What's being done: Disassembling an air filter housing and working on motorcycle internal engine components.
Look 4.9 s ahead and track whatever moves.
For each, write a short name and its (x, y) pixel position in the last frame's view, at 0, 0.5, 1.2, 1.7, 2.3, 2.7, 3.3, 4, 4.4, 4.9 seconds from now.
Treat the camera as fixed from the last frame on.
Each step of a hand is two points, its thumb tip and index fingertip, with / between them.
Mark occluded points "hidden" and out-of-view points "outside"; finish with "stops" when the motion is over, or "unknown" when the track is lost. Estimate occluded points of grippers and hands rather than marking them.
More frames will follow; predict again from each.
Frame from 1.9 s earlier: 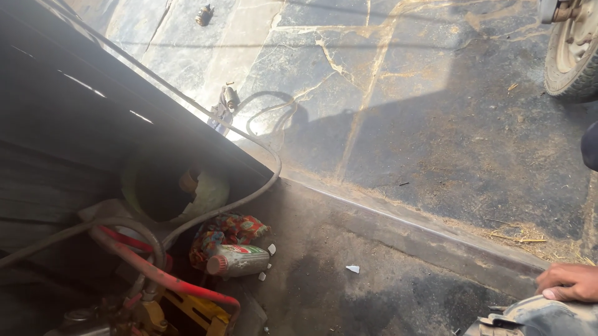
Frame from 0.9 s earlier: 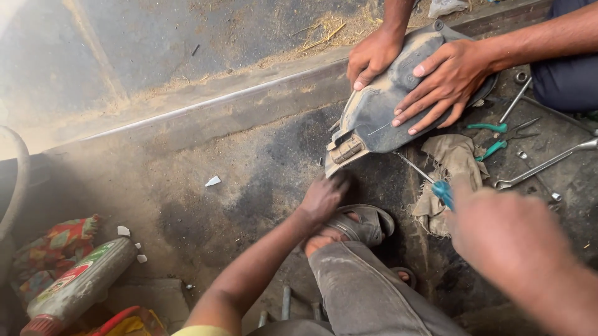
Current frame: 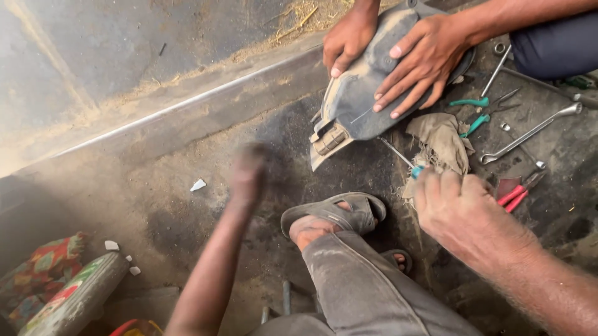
teal-handled screwdriver: (417, 172) (433, 171) (429, 172) (435, 159) (440, 183) (417, 156) (438, 188) (445, 241) (466, 226) (473, 190)
left hand: (252, 162)/(260, 151) (205, 167)/(202, 163) (273, 168)/(283, 169) (302, 172)/(311, 169) (365, 168)/(366, 163) (348, 154)/(352, 150) (363, 141)/(364, 143) (388, 138)/(391, 139) (425, 134)/(430, 134) (420, 123)/(431, 123)
right hand: (437, 199)/(454, 193) (448, 181)/(467, 183) (458, 190)/(465, 180) (447, 175)/(468, 180) (439, 197)/(453, 192) (429, 187)/(432, 163) (445, 212)/(452, 177) (443, 254)/(455, 227) (467, 236)/(474, 215) (470, 204)/(482, 178)

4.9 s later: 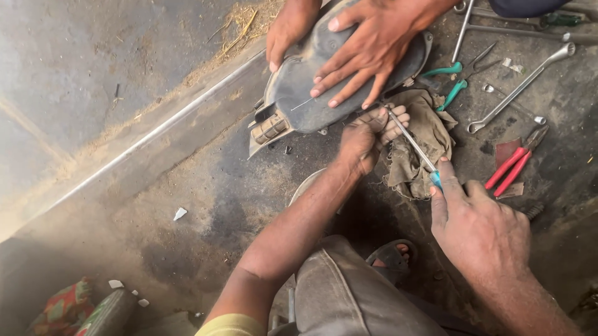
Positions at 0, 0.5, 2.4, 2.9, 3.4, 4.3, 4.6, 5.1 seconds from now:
teal-handled screwdriver: (436, 176) (443, 152) (463, 116) (450, 121) (446, 120) (473, 122) (472, 123) (468, 124)
left hand: (381, 109)/(394, 106) (382, 108)/(396, 105) (457, 124)/(449, 93) (453, 135)/(444, 102) (454, 130)/(451, 98) (471, 133)/(460, 119) (470, 134)/(455, 121) (465, 137)/(453, 120)
right hand: (435, 193)/(445, 161) (455, 175)/(451, 138) (521, 141)/(554, 147) (498, 155)/(526, 154) (506, 168)/(493, 140) (541, 142)/(543, 154) (544, 137)/(547, 158) (535, 137)/(537, 156)

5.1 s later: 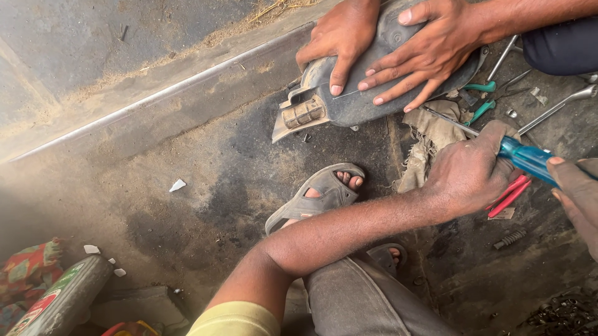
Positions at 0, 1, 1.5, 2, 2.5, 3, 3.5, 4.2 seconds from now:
teal-handled screwdriver: (505, 147) (500, 136) (499, 138) (505, 139) (507, 119) (494, 157) (499, 263) (559, 206)
left hand: (517, 161)/(506, 141) (519, 146)/(505, 134) (522, 146)/(505, 136) (509, 153)/(501, 138) (371, 168)/(380, 155) (378, 163)/(380, 162) (425, 137)/(436, 141) (479, 98)/(493, 95)

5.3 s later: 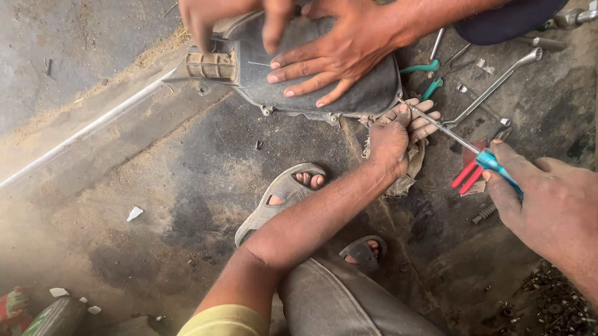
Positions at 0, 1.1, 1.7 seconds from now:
teal-handled screwdriver: (484, 158) (485, 110) (475, 123)
left hand: (403, 104)/(418, 102) (454, 104)/(457, 96) (404, 94)/(408, 95)
right hand: (493, 180)/(506, 146) (527, 120)/(530, 122) (509, 153)/(524, 131)

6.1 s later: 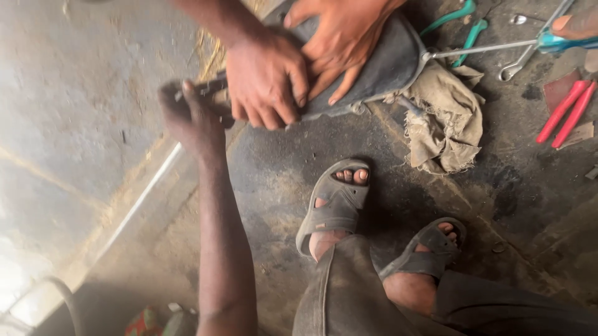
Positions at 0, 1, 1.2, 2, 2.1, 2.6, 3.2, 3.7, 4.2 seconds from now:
teal-handled screwdriver: hidden (536, 42) (545, 38) (533, 43) (536, 33) (521, 44) (539, 55) (561, 55) (535, 38)
dusty black air filter housing: (318, 62) (325, 62) (324, 63) (325, 61) (324, 59) (322, 61) (325, 60) (336, 67) (317, 65)
left hand: (184, 81)/(186, 84) (188, 83)/(189, 88) (186, 87)/(189, 91) (190, 85)/(191, 88) (187, 86)/(189, 89) (189, 86)/(189, 88) (197, 90)/(194, 93) (199, 92)/(195, 92) (193, 95)/(191, 95)

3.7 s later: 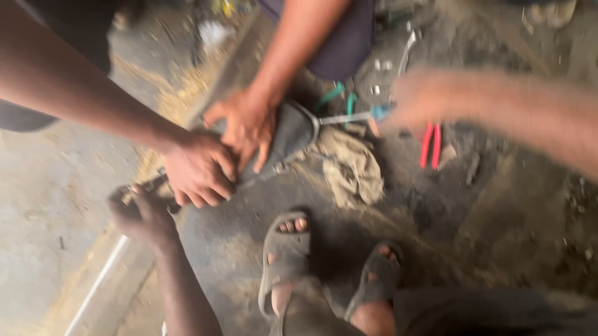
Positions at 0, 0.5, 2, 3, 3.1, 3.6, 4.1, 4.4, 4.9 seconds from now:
teal-handled screwdriver: (377, 114) (361, 107) (355, 109) (338, 104) (339, 107) (338, 107) (348, 105) (354, 131) (293, 93)
dusty black air filter housing: (241, 145) (227, 146) (215, 147) (226, 146) (228, 149) (228, 146) (231, 146) (221, 150) (221, 150)
left hand: (134, 184)/(130, 184) (128, 188)/(126, 188) (125, 193)/(123, 193) (133, 193)/(132, 194) (132, 195)/(132, 197) (132, 193)/(134, 195) (131, 196)/(136, 197) (117, 236)/(117, 240) (253, 212)/(245, 210)
right hand: (385, 129)/(420, 129) (371, 109)/(412, 107) (361, 133)/(397, 121) (398, 131)/(373, 98) (376, 111)/(376, 94) (377, 100)/(367, 86) (351, 114)/(373, 98) (363, 142)/(386, 132) (312, 101)/(338, 81)

